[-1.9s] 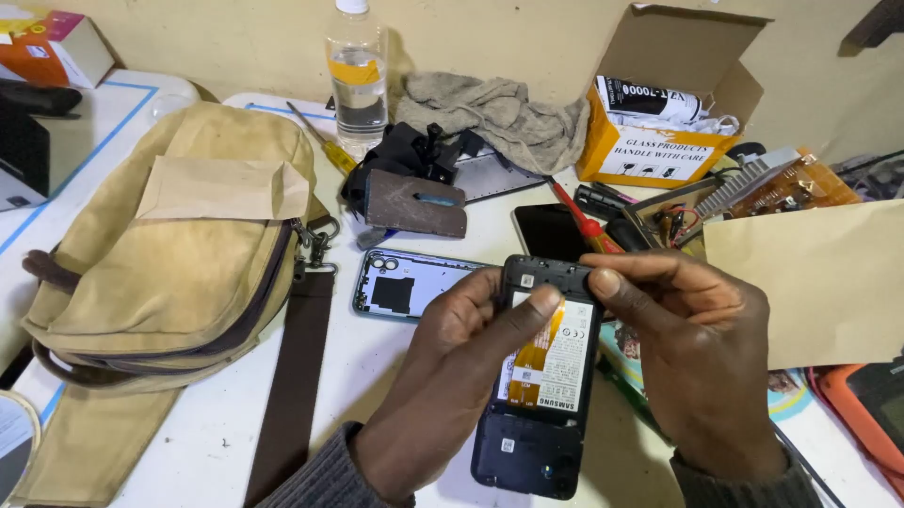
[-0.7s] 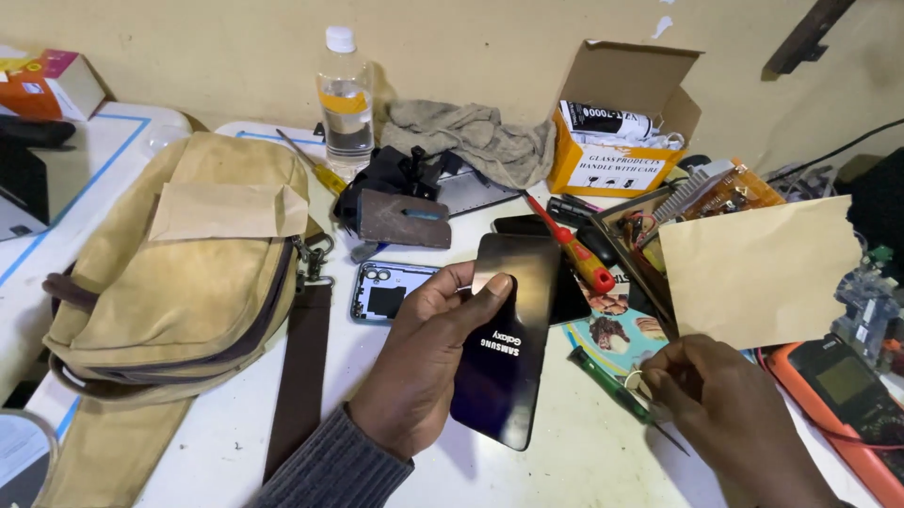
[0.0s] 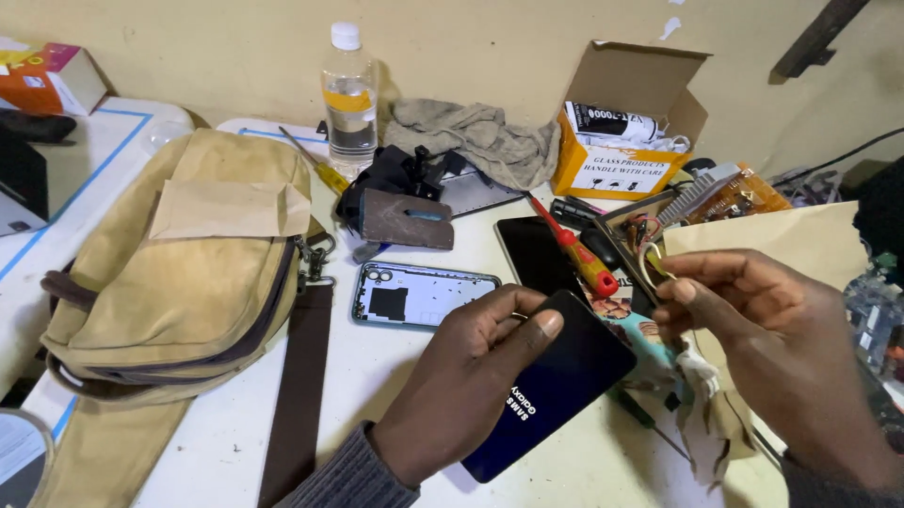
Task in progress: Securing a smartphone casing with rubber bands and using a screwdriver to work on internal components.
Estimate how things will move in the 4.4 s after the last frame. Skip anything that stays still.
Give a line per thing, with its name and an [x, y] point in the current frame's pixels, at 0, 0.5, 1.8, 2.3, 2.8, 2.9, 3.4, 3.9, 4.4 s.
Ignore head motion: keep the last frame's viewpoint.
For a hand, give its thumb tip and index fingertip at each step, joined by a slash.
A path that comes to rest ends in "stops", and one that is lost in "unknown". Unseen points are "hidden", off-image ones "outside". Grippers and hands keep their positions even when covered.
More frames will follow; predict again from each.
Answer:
black Samsung smartphone: [548, 385] [558, 376] [548, 384] [525, 372] [597, 392] [584, 383] [533, 331] [511, 316] [531, 323]
cream rubber band: [651, 271] [571, 299] [676, 336] [641, 285] [623, 316] [594, 311] [551, 342] [562, 349] [597, 333]
left hand: [554, 316]/[566, 330] [560, 323]/[568, 317] [550, 298]/[618, 348] [518, 276]/[599, 309] [552, 439]/[648, 339] [517, 423]/[595, 331] [523, 367]/[526, 301] [550, 323]/[556, 294] [578, 341]/[585, 284]
right hand: [679, 282]/[663, 265] [614, 301]/[607, 284] [755, 323]/[779, 349] [862, 368]/[855, 274] [678, 246]/[596, 217] [665, 239]/[588, 211] [519, 369]/[589, 413] [639, 408]/[669, 442] [751, 324]/[756, 382]

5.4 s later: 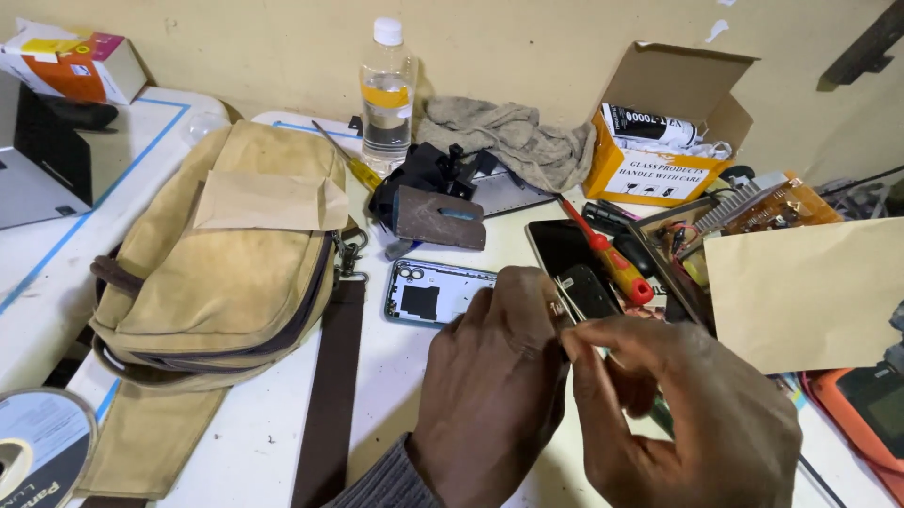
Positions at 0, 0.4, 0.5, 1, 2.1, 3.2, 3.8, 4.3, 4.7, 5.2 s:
black Samsung smartphone: [576, 308] [573, 314] [582, 316] [649, 376] [531, 319] [514, 295] [490, 253] [514, 262] [617, 358] [529, 333]
cream rubber band: [568, 302] [588, 325] [610, 336] [652, 373] [575, 318] [543, 290] [495, 272] [542, 307] [613, 361] [577, 341]
left hand: [556, 335]/[547, 302] [583, 347]/[584, 268] [602, 354]/[607, 274] [667, 407]/[712, 305] [536, 307]/[545, 266] [505, 264]/[501, 236] [452, 267]/[464, 223] [497, 316]/[510, 224] [558, 360]/[641, 286] [542, 307]/[554, 284]
right hand: [582, 328]/[588, 335] [623, 368]/[646, 367] [691, 379]/[702, 395] [830, 330]/[834, 284] [592, 320]/[612, 335] [571, 318]/[579, 331] [534, 351]/[546, 318] [650, 419]/[657, 422] [681, 276]/[660, 277] [588, 285]/[582, 296]

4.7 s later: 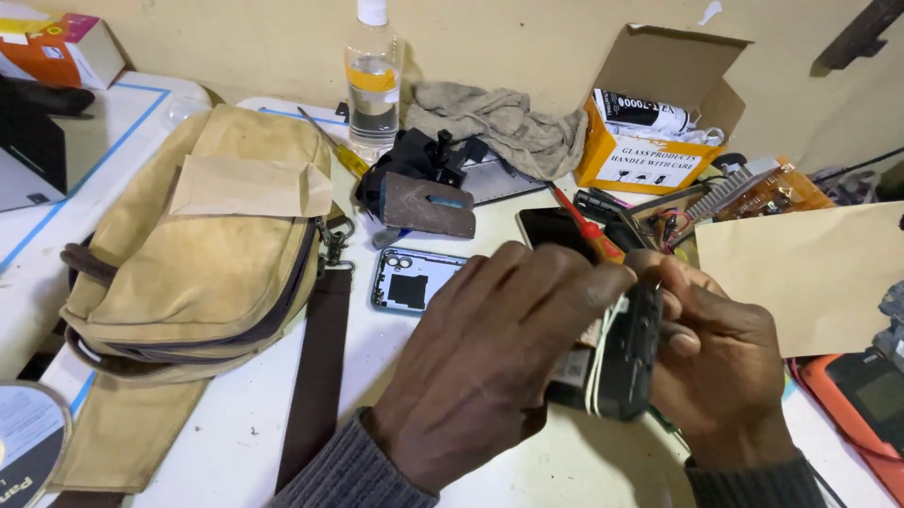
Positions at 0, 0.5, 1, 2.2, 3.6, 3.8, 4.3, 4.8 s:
black Samsung smartphone: [605, 353] [515, 327] [462, 310] [563, 358] [602, 308] [602, 310] [588, 348] [581, 341]
cream rubber band: [600, 356] [564, 335] [549, 267] [594, 279] [617, 269] [617, 270] [635, 263] [633, 254]
left hand: [544, 355]/[628, 278] [528, 300]/[540, 277] [507, 281]/[507, 251] [556, 297]/[580, 294] [601, 317]/[604, 270] [598, 319]/[602, 267] [585, 291]/[596, 229] [563, 277]/[570, 241]
right hand: [670, 267]/[650, 269] [576, 277]/[570, 289] [557, 312]/[543, 300] [620, 273]/[623, 248] [636, 266]/[643, 233] [636, 263]/[640, 238] [699, 255]/[674, 223] [673, 295]/[683, 236]

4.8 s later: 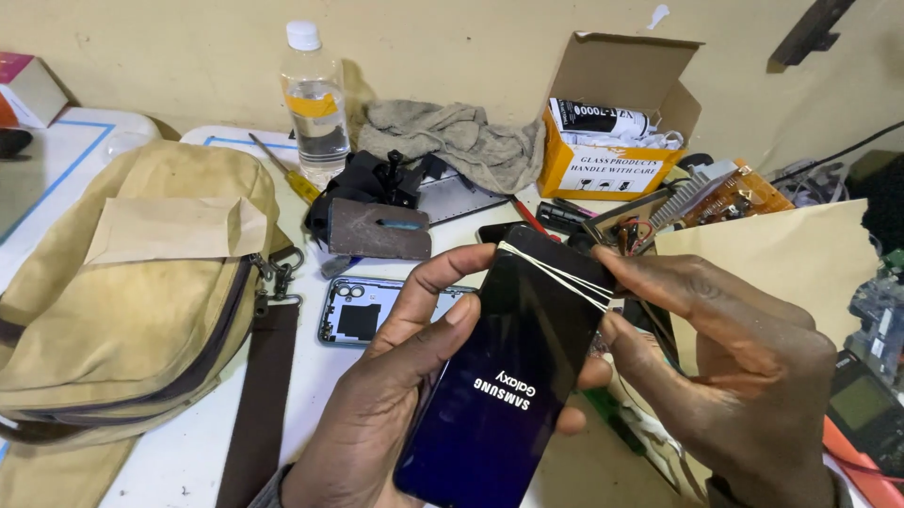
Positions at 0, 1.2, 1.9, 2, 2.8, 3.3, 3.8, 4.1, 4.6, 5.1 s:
black Samsung smartphone: [508, 370] [512, 381] [520, 391] [534, 391] [583, 406] [593, 431] [585, 397] [575, 401] [556, 420] [472, 293]
cream rubber band: [557, 275] [562, 286] [550, 309] [565, 324] [544, 391] [544, 416] [549, 399] [558, 390] [586, 341] [549, 322]
left hand: [478, 306]/[500, 262] [485, 318]/[512, 269] [502, 327]/[554, 298] [513, 351]/[561, 315] [527, 433]/[580, 358] [555, 440]/[587, 366] [553, 426]/[560, 350] [559, 417]/[564, 349] [553, 387]/[563, 351] [387, 257]/[396, 238]
right hand: [603, 315]/[610, 252] [615, 320]/[616, 277] [623, 331]/[607, 282] [646, 345]/[634, 298] [687, 418]/[649, 365] [703, 450]/[670, 390] [666, 387]/[606, 336] [617, 362]/[583, 338] [581, 301]/[570, 293] [576, 283]/[571, 286]

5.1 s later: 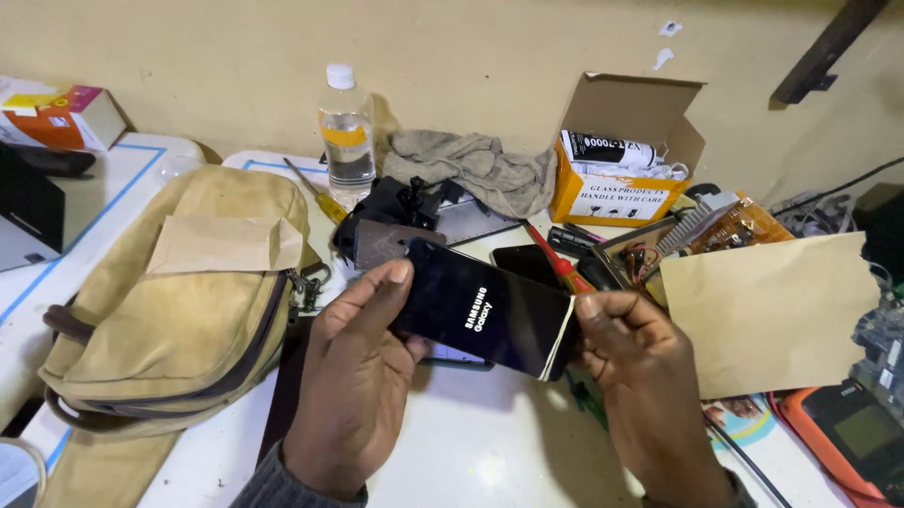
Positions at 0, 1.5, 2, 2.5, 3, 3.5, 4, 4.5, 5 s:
black Samsung smartphone: [487, 310] [571, 385] [557, 399] [535, 377] [529, 380] [513, 382] [517, 390] [532, 394] [536, 411]
cream rubber band: [558, 339] hidden hidden [527, 466] [517, 464] [508, 461] [496, 482] [522, 487] [505, 501]
left hand: [413, 275]/[420, 258] [525, 357]/[566, 341] [529, 343]/[555, 318] [505, 330]/[513, 375] [494, 322]/[500, 328] [490, 312]/[514, 318] [546, 397]/[549, 338] [565, 383]/[545, 315] [566, 393]/[578, 354]
right hand: [585, 304]/[579, 307] [619, 364]/[607, 327] [622, 327]/[615, 314] [571, 319]/[574, 265] [570, 309]/[565, 273] [574, 323]/[552, 261] [574, 359]/[555, 260] [602, 308]/[585, 287] [609, 302]/[590, 287]

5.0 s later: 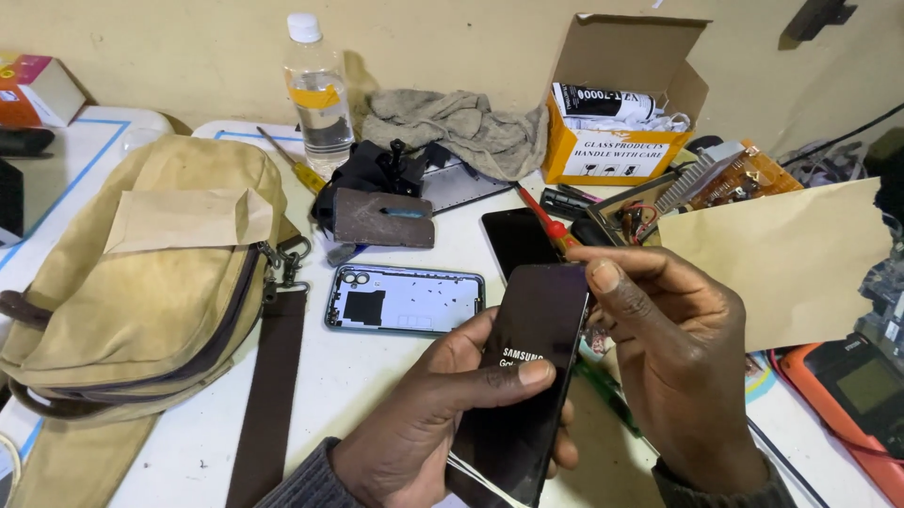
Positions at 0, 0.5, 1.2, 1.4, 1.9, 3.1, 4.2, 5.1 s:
black Samsung smartphone: [520, 387] [520, 387] [522, 388] [523, 387] [496, 346] [519, 326] [516, 346] [498, 332]
cream rubber band: [486, 483] [483, 483] [478, 484] [479, 484] [488, 436] [483, 424] [496, 440] [492, 431]
left hand: [549, 368]/[566, 324] [552, 394]/[567, 326] [563, 393]/[574, 330] [565, 396]/[578, 319] [451, 284]/[540, 295] [513, 322]/[528, 248] [450, 288]/[552, 281] [429, 278]/[538, 265]
right hand: [598, 267]/[578, 251] [599, 268]/[583, 256] [602, 271]/[588, 262] [600, 274]/[591, 267] [565, 272]/[563, 252] [600, 274]/[597, 231] [564, 345]/[580, 196] [574, 305]/[534, 257]

